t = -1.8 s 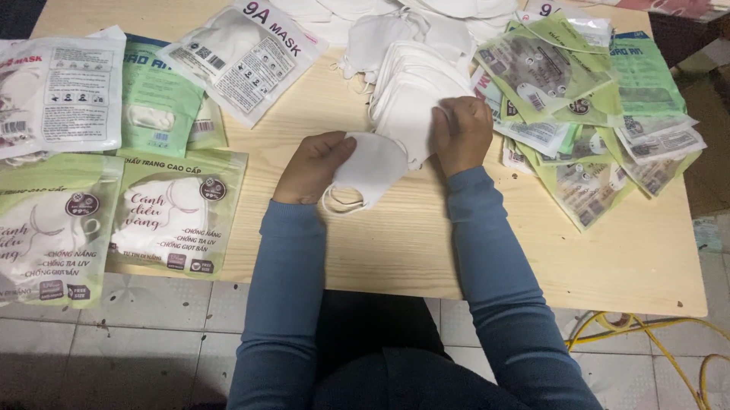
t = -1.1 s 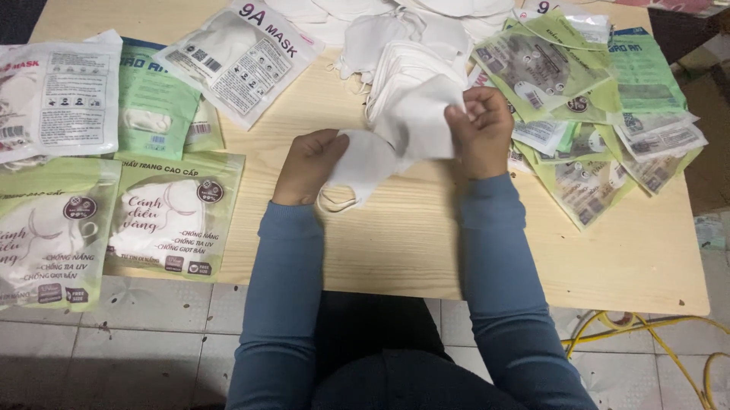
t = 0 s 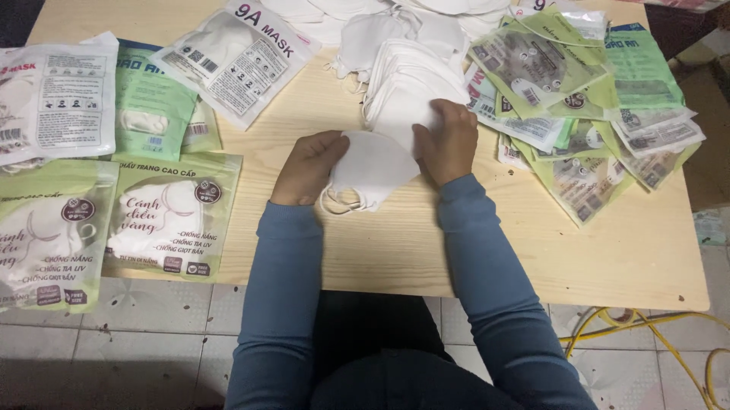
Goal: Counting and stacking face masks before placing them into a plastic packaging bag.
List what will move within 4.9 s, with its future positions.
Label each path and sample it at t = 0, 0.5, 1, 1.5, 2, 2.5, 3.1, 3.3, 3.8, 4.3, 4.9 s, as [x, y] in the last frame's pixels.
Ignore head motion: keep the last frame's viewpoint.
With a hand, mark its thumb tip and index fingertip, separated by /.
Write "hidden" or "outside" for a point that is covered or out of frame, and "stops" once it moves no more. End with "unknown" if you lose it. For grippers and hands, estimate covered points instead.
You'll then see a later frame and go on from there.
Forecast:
stack of white face masks: [370, 166] [366, 165] [364, 168] [368, 168] [370, 165] [362, 163] [370, 166] [375, 163] [377, 163] [385, 158] [389, 154]
white face mask: [408, 112] [419, 112] [380, 159] [374, 166] hidden hidden hidden hidden hidden hidden hidden
white face mask: hidden hidden hidden hidden [405, 109] [421, 115] [375, 165] hidden hidden hidden hidden
white face mask: hidden hidden hidden hidden hidden hidden hidden [406, 108] [406, 109] [473, 78] [395, 150]
left hand: [348, 140]/[357, 138] [340, 138]/[351, 139] [339, 135]/[352, 132] [348, 139]/[359, 134] [343, 137]/[353, 130] [338, 135]/[348, 128] [350, 139]/[357, 131] [348, 138]/[355, 126] [349, 145]/[356, 121] [353, 143]/[367, 133] [361, 128]/[373, 122]
right hand: [419, 127]/[433, 103] [455, 104]/[461, 101] [399, 138]/[401, 127] [385, 144]/[386, 135] [422, 125]/[435, 105] [441, 109]/[450, 106] [384, 146]/[388, 140] [426, 115]/[436, 104] [434, 113]/[441, 109] [517, 89]/[526, 88] [420, 127]/[422, 119]

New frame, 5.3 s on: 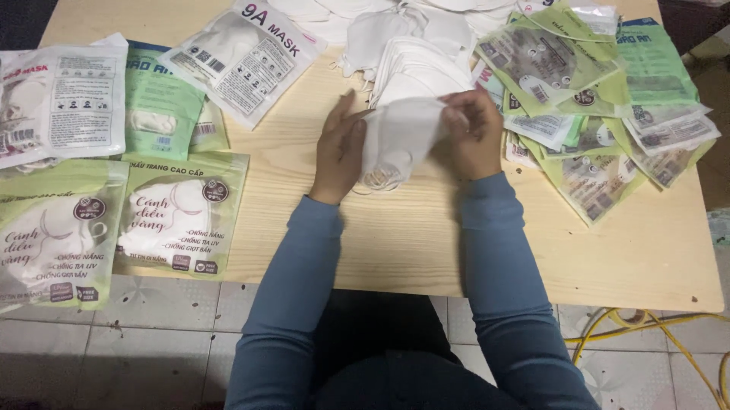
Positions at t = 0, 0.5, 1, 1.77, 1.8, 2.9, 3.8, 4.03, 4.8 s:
stack of white face masks: [394, 148] [394, 152] [318, 114] [354, 140] [354, 140] [372, 151] [374, 154] stops
white face mask: [404, 134] [398, 149] [384, 142] hidden hidden hidden hidden hidden hidden
white face mask: hidden hidden hidden [433, 106] [438, 97] [377, 144] hidden hidden hidden
white face mask: hidden hidden hidden hidden hidden hidden [414, 103] [411, 107] [379, 152]
left hand: [360, 122]/[371, 108] [355, 127]/[369, 122] [273, 106]/[283, 96] [321, 119]/[329, 108] [322, 120]/[330, 108] [337, 125]/[350, 118] [348, 129]/[355, 119] [346, 129]/[354, 120] [343, 125]/[352, 115]
right hand: [445, 105]/[448, 102] [421, 125]/[424, 117] [398, 145]/[411, 102] [482, 92]/[477, 80] [489, 91]/[484, 80] [416, 116]/[419, 116] [427, 109]/[443, 98] [437, 115]/[449, 99] [406, 127]/[407, 122]

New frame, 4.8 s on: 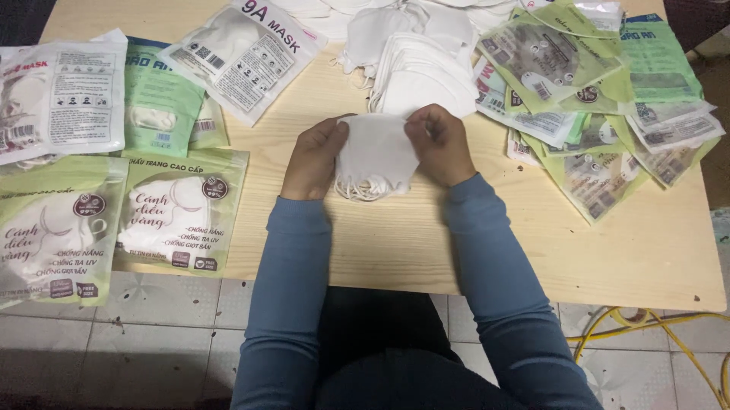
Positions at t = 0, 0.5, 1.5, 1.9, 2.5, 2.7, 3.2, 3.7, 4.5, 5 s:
white face mask: hidden [413, 102] [379, 153] hidden hidden hidden hidden hidden hidden hidden
white face mask: hidden hidden hidden [413, 101] [400, 140] [382, 154] hidden hidden hidden hidden
white face mask: hidden hidden hidden hidden hidden hidden [430, 101] [433, 106] [384, 155] hidden
left hand: [345, 123]/[354, 114] [349, 130]/[355, 118] [355, 133]/[358, 118] [352, 133]/[355, 117] [349, 132]/[353, 117] [345, 126]/[352, 116] [357, 134]/[359, 120] stops
right hand: [408, 126]/[409, 120] [432, 118]/[453, 85] [399, 132]/[403, 128] [424, 125]/[446, 97] [420, 119]/[428, 111] [405, 134]/[409, 128] [443, 114]/[466, 85] [474, 91]/[477, 95] [412, 131]/[415, 126] [448, 107]/[462, 105]

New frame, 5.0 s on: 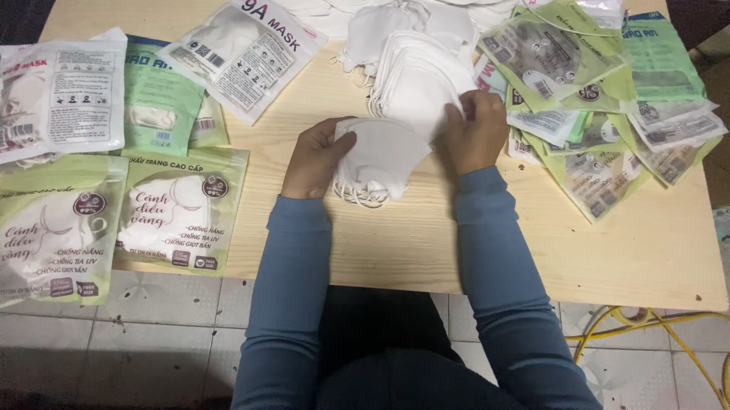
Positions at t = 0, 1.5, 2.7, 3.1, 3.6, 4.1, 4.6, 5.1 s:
stack of white face masks: [379, 157] [377, 159] [377, 157] [364, 151] [368, 144] [375, 144] [381, 158] [372, 141]
white face mask: [422, 100] [382, 156] hidden hidden hidden hidden hidden hidden
left hand: [355, 135]/[357, 119] [360, 136]/[359, 120] [348, 123]/[354, 115] [335, 133]/[319, 100] [327, 101]/[355, 123] [332, 104]/[368, 111] [318, 100]/[347, 104] [352, 134]/[350, 114]
right hand: [450, 106]/[463, 103] [398, 148]/[405, 141] [411, 129]/[418, 124] [412, 136]/[395, 109] [390, 154]/[397, 146] [385, 165]/[387, 135] [389, 158]/[395, 127] [438, 118]/[434, 97]

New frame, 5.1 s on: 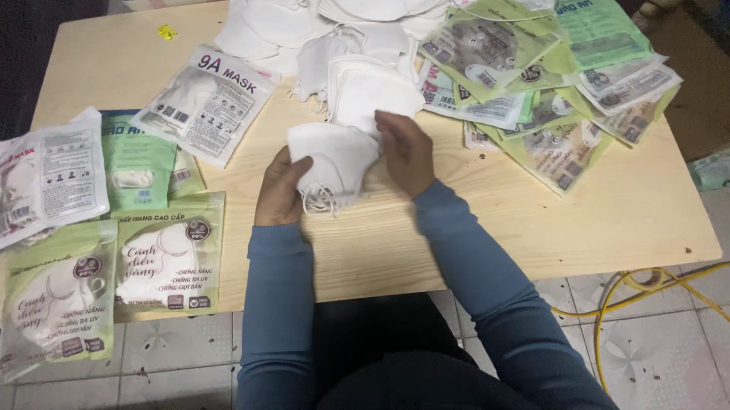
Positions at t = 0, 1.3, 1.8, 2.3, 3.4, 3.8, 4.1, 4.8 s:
stack of white face masks: [332, 162] [315, 183] [317, 183] [318, 183] [326, 185] stops
left hand: [311, 159]/[307, 141] [284, 139]/[310, 149] [286, 139]/[314, 148] [289, 144]/[316, 151] [295, 144]/[318, 151] [295, 145]/[318, 152] [293, 144]/[319, 153] [291, 140]/[318, 151]
right hand: [386, 129]/[378, 111] [329, 195]/[327, 173] [342, 179]/[328, 164] [328, 196]/[321, 174] [335, 182]/[328, 172] [336, 181]/[328, 170] [340, 174]/[333, 158] [343, 171]/[336, 142]

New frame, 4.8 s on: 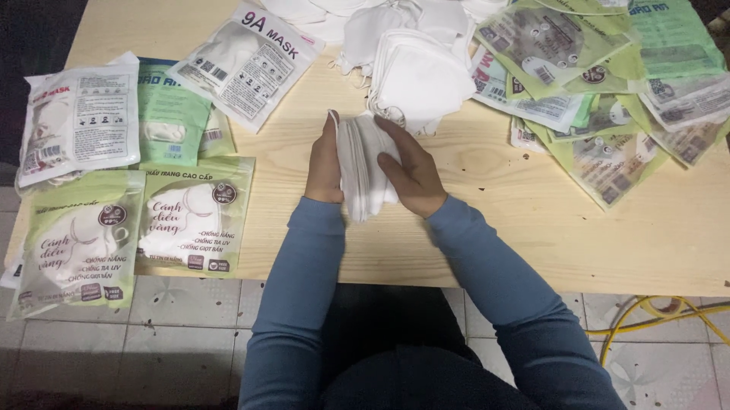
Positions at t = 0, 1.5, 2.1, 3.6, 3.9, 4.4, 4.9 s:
stack of white face masks: [363, 166] [363, 165] [363, 164] [366, 164] [367, 164] [368, 162] [384, 135]
left hand: [332, 115]/[357, 130] [333, 112]/[357, 130] [334, 113]/[358, 128] [337, 117]/[354, 123] [338, 117]/[354, 123] [332, 105]/[345, 115] [375, 143]/[358, 123]
right hand: [383, 154]/[380, 122] [383, 156]/[376, 127] [381, 157]/[372, 130] [384, 152]/[375, 127] [377, 159]/[367, 141] [376, 162]/[387, 122] [420, 126]/[427, 107]

